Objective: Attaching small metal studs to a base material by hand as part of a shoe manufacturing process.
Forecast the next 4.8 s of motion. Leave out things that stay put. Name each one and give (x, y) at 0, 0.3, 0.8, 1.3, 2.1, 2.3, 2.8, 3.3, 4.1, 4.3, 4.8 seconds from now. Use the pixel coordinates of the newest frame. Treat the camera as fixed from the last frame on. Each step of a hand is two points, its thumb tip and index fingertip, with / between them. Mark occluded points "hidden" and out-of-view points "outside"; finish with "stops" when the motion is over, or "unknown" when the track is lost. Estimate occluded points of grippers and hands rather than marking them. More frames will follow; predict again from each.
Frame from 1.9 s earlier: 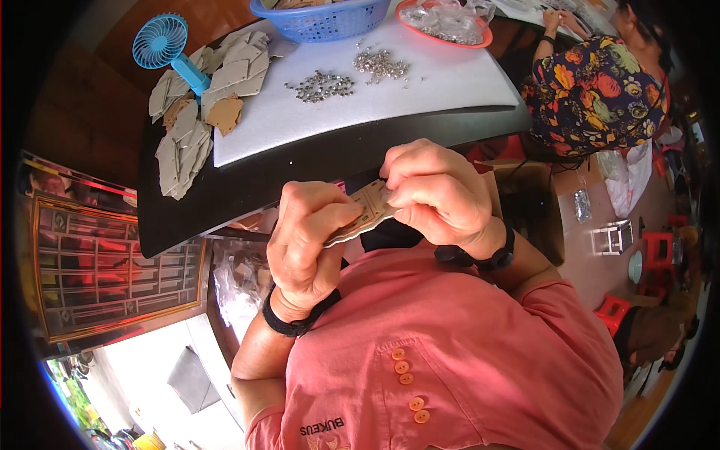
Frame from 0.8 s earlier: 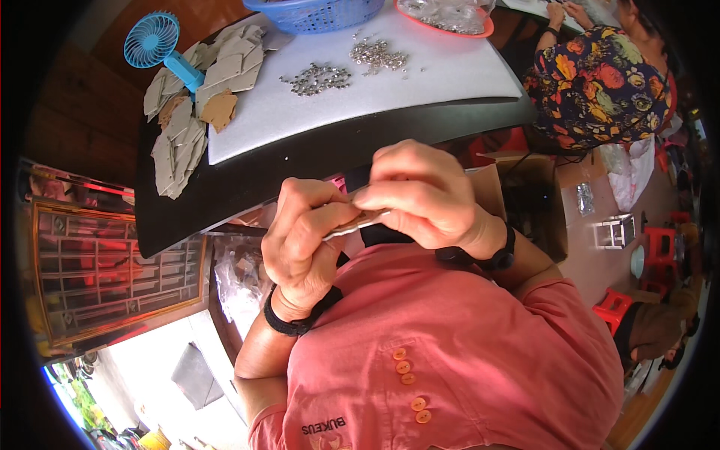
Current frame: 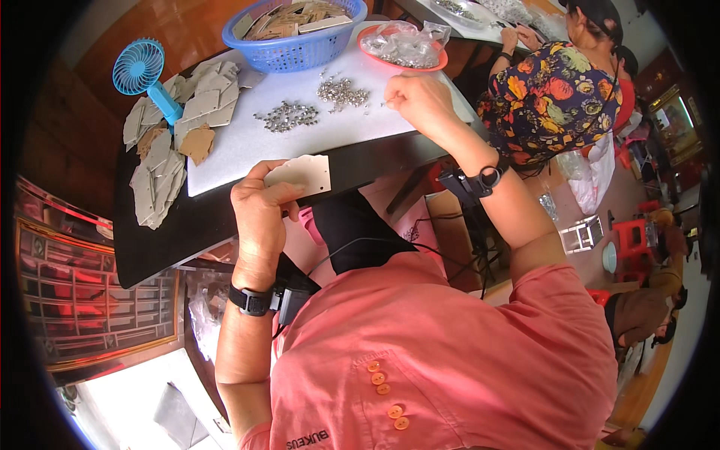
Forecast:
beige cardboard pieces with punched holes: (299, 177) (297, 173) (295, 170) (300, 176) (299, 177) (300, 180) (302, 183) (308, 188) (299, 205) (298, 207) (294, 207)
small metal stud: (384, 103) hidden hidden hidden hidden hidden hidden hidden (325, 186) (323, 185) (313, 182)
left hand: (293, 185)/(291, 167) (290, 182)/(288, 163) (289, 181)/(285, 160) (295, 185)/(294, 164) (299, 189)/(296, 166) (301, 192)/(297, 170) (305, 196)/(301, 174) (311, 201)/(308, 179) (317, 208)/(308, 196) (318, 207)/(306, 197) (317, 206)/(301, 200)
right hand: (390, 101)/(392, 97) (383, 104)/(386, 101) (349, 128)/(353, 124) (318, 152)/(321, 150) (317, 160)/(322, 155) (317, 164)/(323, 158) (320, 168)/(326, 162) (326, 168)/(333, 164) (331, 188)/(336, 180) (327, 187)/(331, 179) (316, 186)/(322, 176)

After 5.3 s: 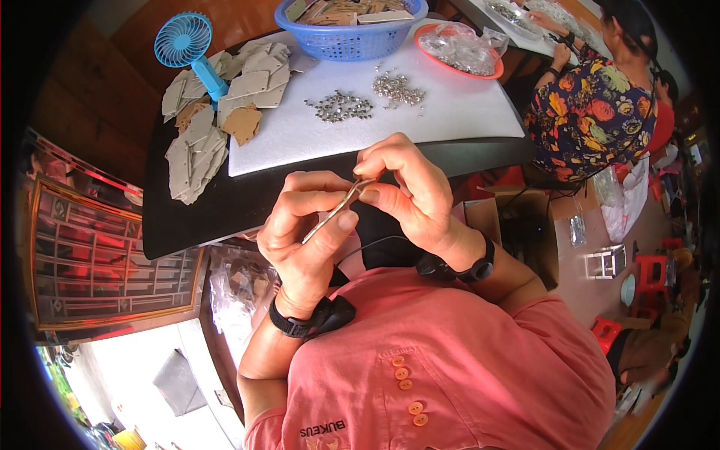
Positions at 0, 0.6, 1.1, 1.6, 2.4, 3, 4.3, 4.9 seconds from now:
beige cardboard pieces with punched holes: (338, 209) (348, 226) (350, 233) (335, 235) (331, 239) (326, 221) (352, 179) (353, 182)
small metal stud: (358, 186) (366, 230) (371, 233) (358, 222) (352, 224) (347, 207) hidden hidden
left hand: (355, 217)/(342, 204) (353, 237)/(341, 233) (359, 244)/(349, 239) (351, 231)/(343, 224) (348, 238)/(337, 231) (338, 219)/(332, 206) (345, 166)/(345, 160) (343, 167)/(344, 158)
right hand: (361, 193)/(366, 173) (365, 232)/(375, 217) (370, 230)/(377, 225) (360, 223)/(370, 207) (353, 224)/(360, 210) (352, 208)/(357, 198) (360, 153)/(357, 147) (356, 152)/(356, 147)

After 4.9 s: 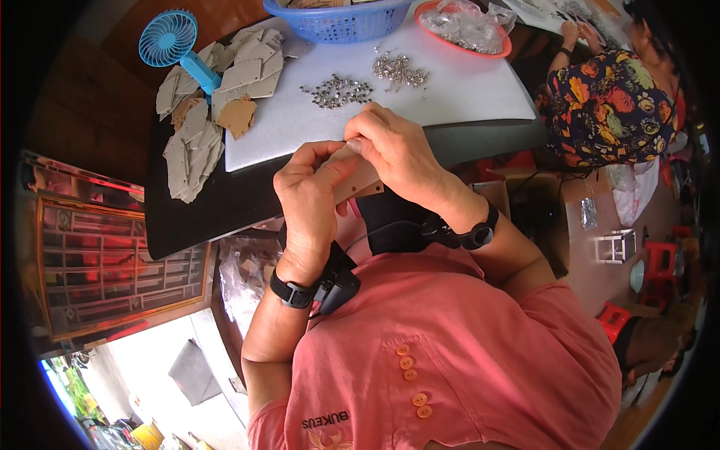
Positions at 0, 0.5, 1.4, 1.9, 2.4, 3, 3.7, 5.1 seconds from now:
left hand: (344, 159)/(345, 149) (346, 158)/(345, 149) (347, 155)/(345, 150) (350, 164)/(345, 157) (351, 166)/(344, 161) (359, 170)/(352, 165) (357, 177)/(351, 175) (356, 176)/(351, 176)
right hand: (358, 142)/(358, 138) (367, 142)/(368, 139) (362, 144)/(365, 138) (362, 149)/(362, 142) (361, 152)/(359, 142) (362, 156)/(359, 149) (362, 163)/(367, 155) (370, 161)/(371, 157)

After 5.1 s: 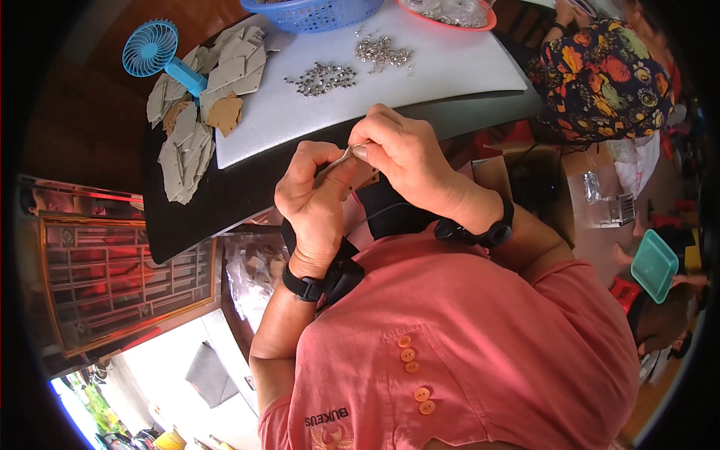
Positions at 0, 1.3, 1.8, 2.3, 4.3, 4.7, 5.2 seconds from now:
beige cardboard pieces with punched holes: (347, 170) (350, 168) (359, 175) (359, 187) (363, 216) (361, 208) (363, 202)
left hand: (346, 160)/(341, 160) (330, 176)/(346, 156) (350, 197)/(362, 164) (369, 202)/(365, 177) (369, 211)/(365, 204) (370, 209)/(365, 196) (358, 211)/(359, 201)
right hand: (359, 144)/(359, 139) (380, 161)/(379, 148) (381, 166)/(384, 152) (383, 173)/(387, 161) (384, 194)/(387, 183) (383, 191)/(383, 178) (381, 198)/(383, 182)

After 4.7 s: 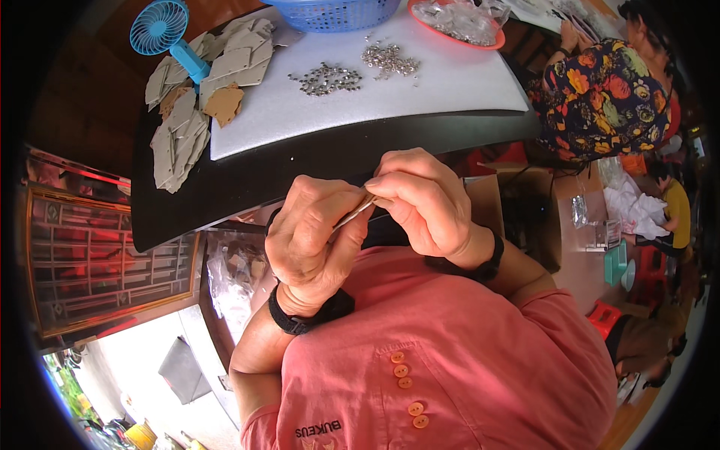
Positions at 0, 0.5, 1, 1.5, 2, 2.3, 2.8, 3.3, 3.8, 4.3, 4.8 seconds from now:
beige cardboard pieces with punched holes: (356, 210) (358, 204) (367, 208) (369, 210) (365, 207) (366, 209) (359, 206) (350, 210) (333, 209) stops
left hand: (364, 212)/(362, 198) (351, 214)/(355, 202) (359, 218)/(364, 204) (367, 221)/(368, 204) (367, 214)/(367, 199) (369, 215)/(370, 203) (365, 210)/(366, 201) (364, 211)/(357, 205) (356, 213)/(348, 205) (350, 205)/(346, 199) (348, 204)/(343, 199)
right hand: (380, 195)/(382, 180) (378, 201)/(382, 184) (388, 200)/(389, 189) (390, 204)/(402, 190) (392, 202)/(397, 191) (388, 203)/(399, 188) (374, 200)/(380, 182) (370, 200)/(373, 186) (362, 202)/(365, 192) (358, 201)/(357, 192) (357, 190)/(357, 186)

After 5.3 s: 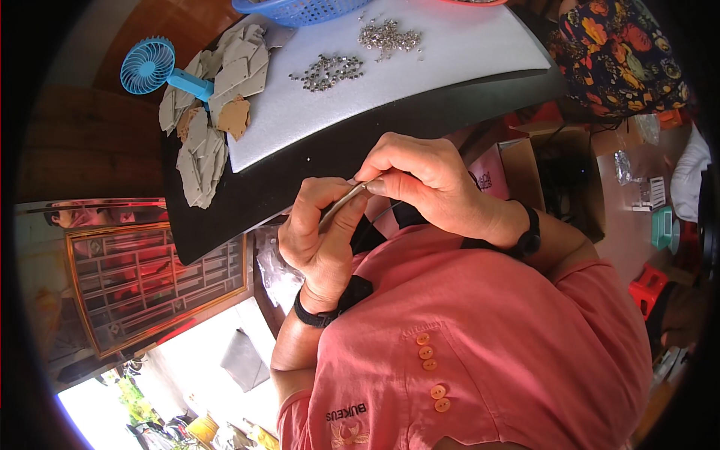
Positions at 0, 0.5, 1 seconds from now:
beige cardboard pieces with punched holes: (343, 202) (357, 208) (370, 200)
left hand: (358, 197)/(350, 193) (372, 201)/(361, 199) (374, 207)/(367, 200)

